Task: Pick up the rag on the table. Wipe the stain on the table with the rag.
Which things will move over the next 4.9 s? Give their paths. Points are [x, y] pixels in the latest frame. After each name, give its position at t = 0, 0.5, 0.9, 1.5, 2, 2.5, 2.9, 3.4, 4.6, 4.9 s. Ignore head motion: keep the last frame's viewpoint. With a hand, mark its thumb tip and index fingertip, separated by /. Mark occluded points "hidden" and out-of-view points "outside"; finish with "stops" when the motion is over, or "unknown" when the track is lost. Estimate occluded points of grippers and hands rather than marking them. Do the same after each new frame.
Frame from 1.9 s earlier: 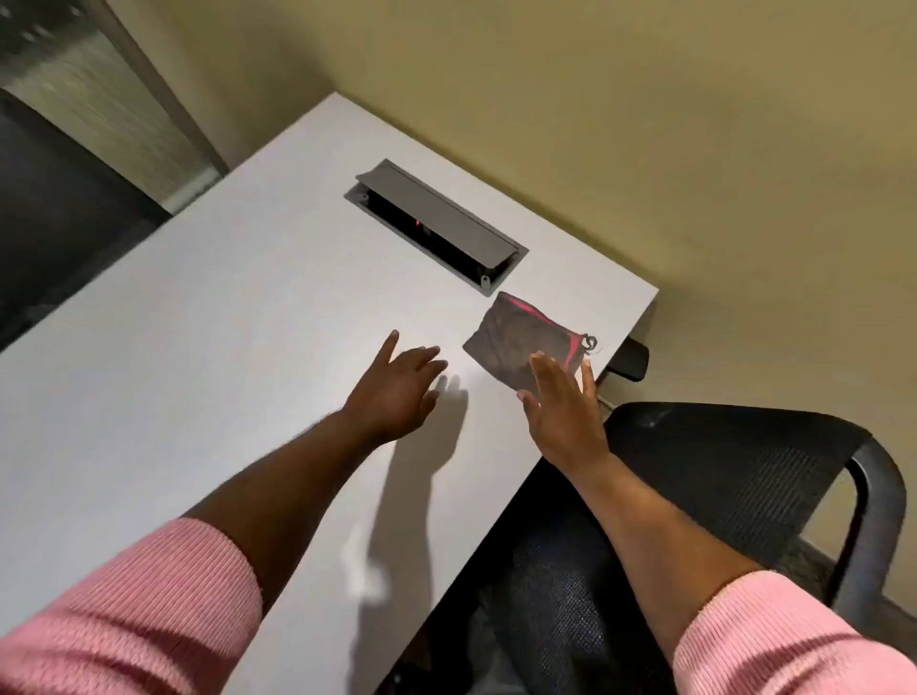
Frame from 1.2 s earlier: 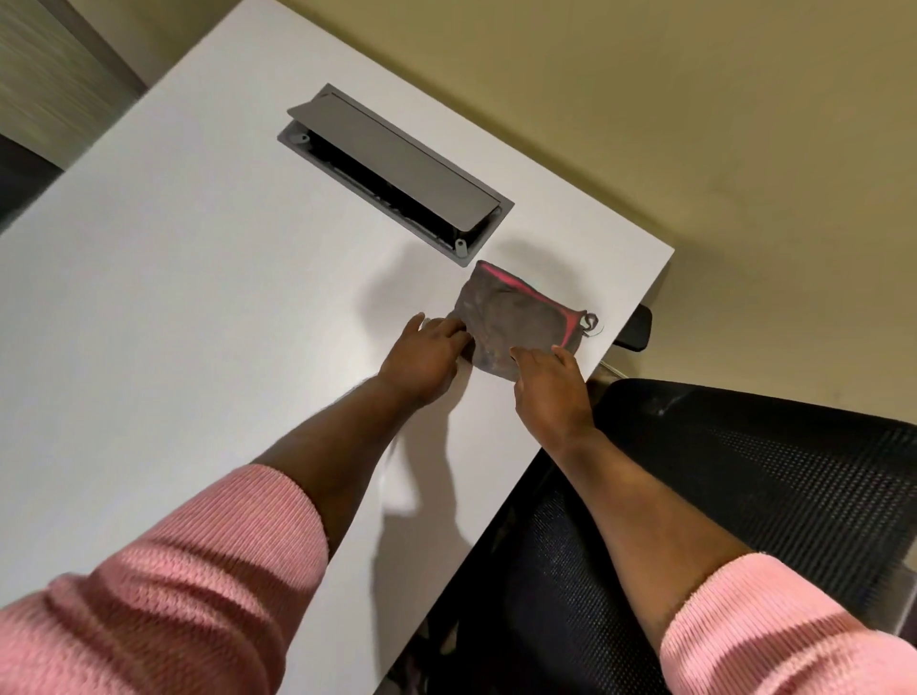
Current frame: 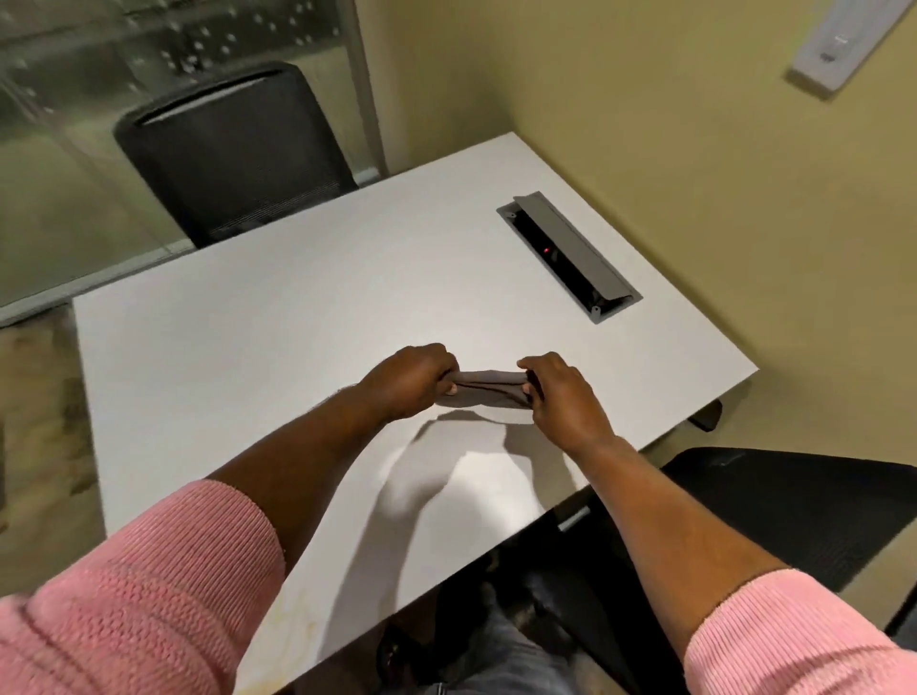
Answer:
gray rag with pink trim: [489, 387] [324, 497] [233, 575] [300, 608] [317, 606] [289, 589] [295, 611] [304, 633] outside outside
left hand: [450, 382]/[452, 383] [275, 498]/[277, 498] [187, 588]/[177, 582] [323, 642]/[296, 617] [365, 593]/[325, 570] [324, 581]/[299, 552] [332, 605]/[300, 572] [341, 624]/[303, 596] [248, 680]/[210, 665] [229, 688]/[198, 671]
right hand: [536, 388]/[523, 365] [396, 475]/[370, 461] [314, 533]/[284, 525] [365, 584]/[356, 579] [364, 536]/[349, 507] [365, 536]/[349, 505] [340, 530]/[325, 498] [340, 529]/[324, 497] [335, 555]/[320, 519] [336, 556]/[320, 520]

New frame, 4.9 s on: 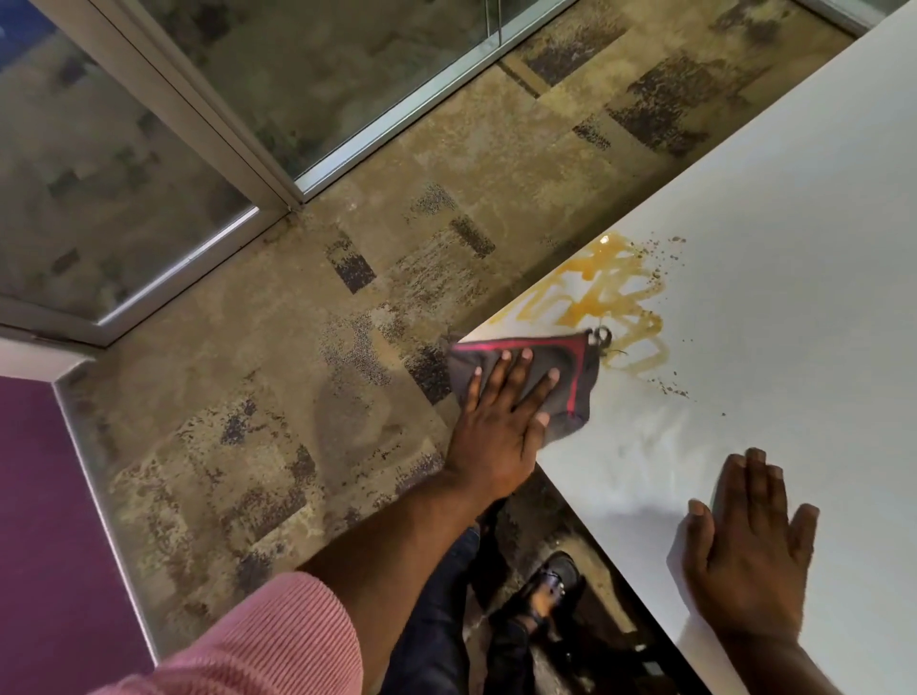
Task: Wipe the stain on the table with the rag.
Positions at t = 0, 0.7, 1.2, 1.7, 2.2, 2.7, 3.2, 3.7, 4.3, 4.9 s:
gray rag with pink trim: [524, 388] [530, 385] [554, 414] [610, 437] [688, 449] [696, 435] [674, 436] [675, 430] [714, 373] [709, 280]
left hand: [538, 411]/[547, 368] [542, 411]/[561, 370] [568, 439]/[586, 396] [625, 474]/[656, 428] [707, 491]/[740, 449] [578, 402]/[581, 343] stops
right hand: [708, 509]/[745, 465] [708, 507]/[744, 466] [707, 510]/[745, 464] [722, 511]/[749, 467] [795, 527]/[820, 482] [628, 430]/[672, 382] [608, 445]/[631, 394] [613, 442]/[634, 391] [655, 377]/[682, 335] [654, 287]/[680, 247]

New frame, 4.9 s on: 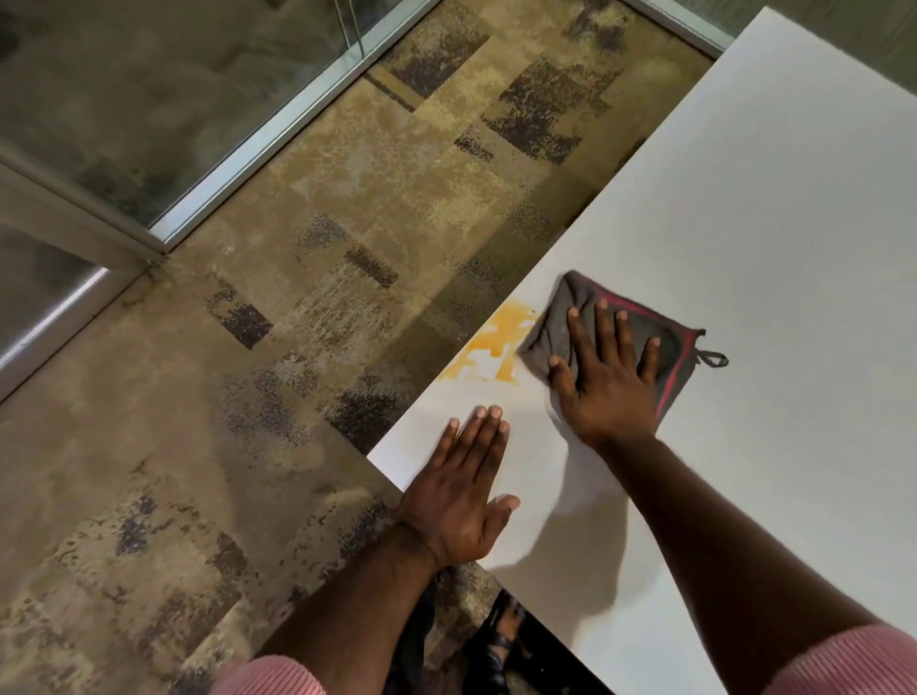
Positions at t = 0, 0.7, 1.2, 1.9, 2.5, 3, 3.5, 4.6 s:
gray rag with pink trim: [610, 347] [530, 368] [535, 353] [542, 316] [456, 412] [432, 426] [421, 444] [532, 584]
left hand: [513, 491]/[499, 421] [491, 414]/[463, 363] [581, 358]/[549, 303] [559, 303]/[549, 267] [461, 399]/[446, 357] [437, 411]/[417, 373] [405, 445]/[382, 418] [539, 583]/[480, 568]
right hand: [562, 360]/[578, 312] [530, 391]/[546, 340] [631, 456]/[661, 410] [631, 456]/[662, 410] [630, 454]/[661, 408] [543, 480]/[550, 421] [529, 491]/[532, 432] [570, 494]/[575, 431]

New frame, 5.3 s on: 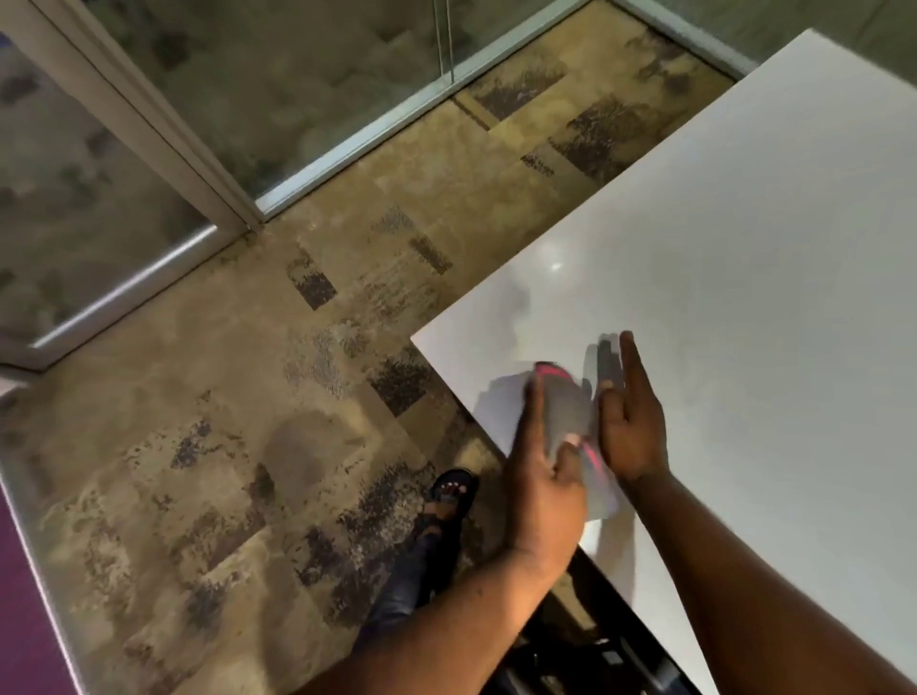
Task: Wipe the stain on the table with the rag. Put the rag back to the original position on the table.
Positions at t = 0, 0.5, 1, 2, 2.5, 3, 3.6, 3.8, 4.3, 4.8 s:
gray rag with pink trim: [570, 433] [565, 376] [525, 347] [694, 456] [594, 389] [552, 272] [584, 435] [565, 434] [554, 447] [588, 424]
left hand: [567, 440]/[537, 371] [531, 348]/[518, 311] [481, 320]/[473, 283] [483, 325]/[474, 283] [481, 322]/[475, 281] [480, 321]/[470, 284] [484, 322]/[473, 285] [494, 328]/[484, 290] [564, 427]/[598, 380] [598, 404]/[602, 396]
right hand: [611, 383]/[624, 336] [586, 359]/[599, 321] [491, 349]/[512, 306] [664, 441]/[714, 421] [559, 388]/[597, 347] [523, 276]/[552, 240] [550, 428]/[595, 394] [552, 420]/[586, 389] [589, 439]/[615, 403] [629, 445]/[631, 415]

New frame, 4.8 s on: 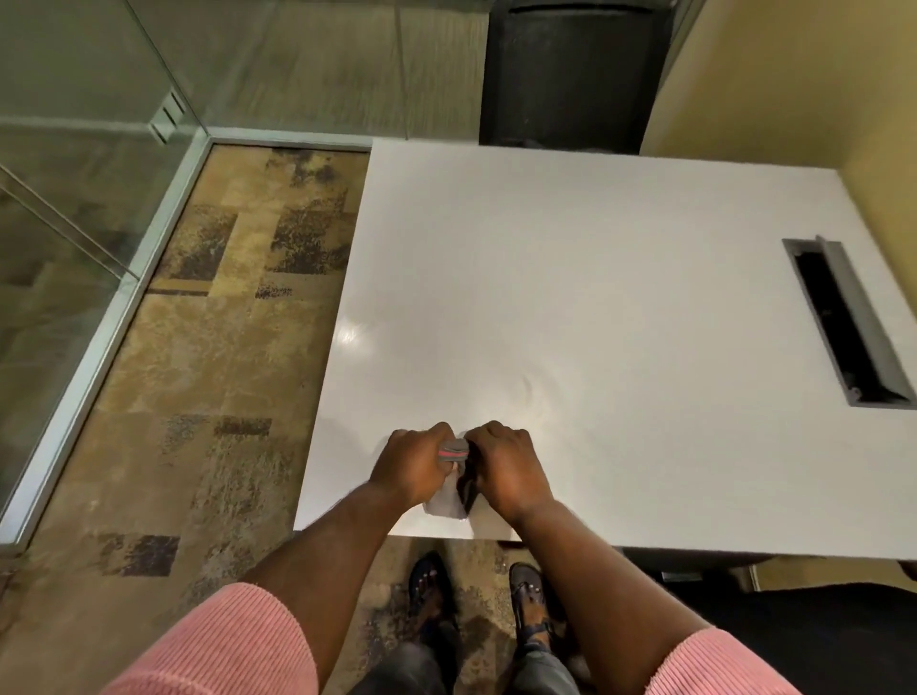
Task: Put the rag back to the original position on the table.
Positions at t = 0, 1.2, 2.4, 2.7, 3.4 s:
gray rag with pink trim: [451, 476] [760, 351] outside outside [914, 474]
left hand: [446, 459]/[445, 451] [746, 318]/[752, 307] outside [869, 480]/[912, 460] [882, 504]/[893, 465]
right hand: [480, 467]/[468, 447] [827, 350]/[824, 328] outside outside [908, 481]/outside

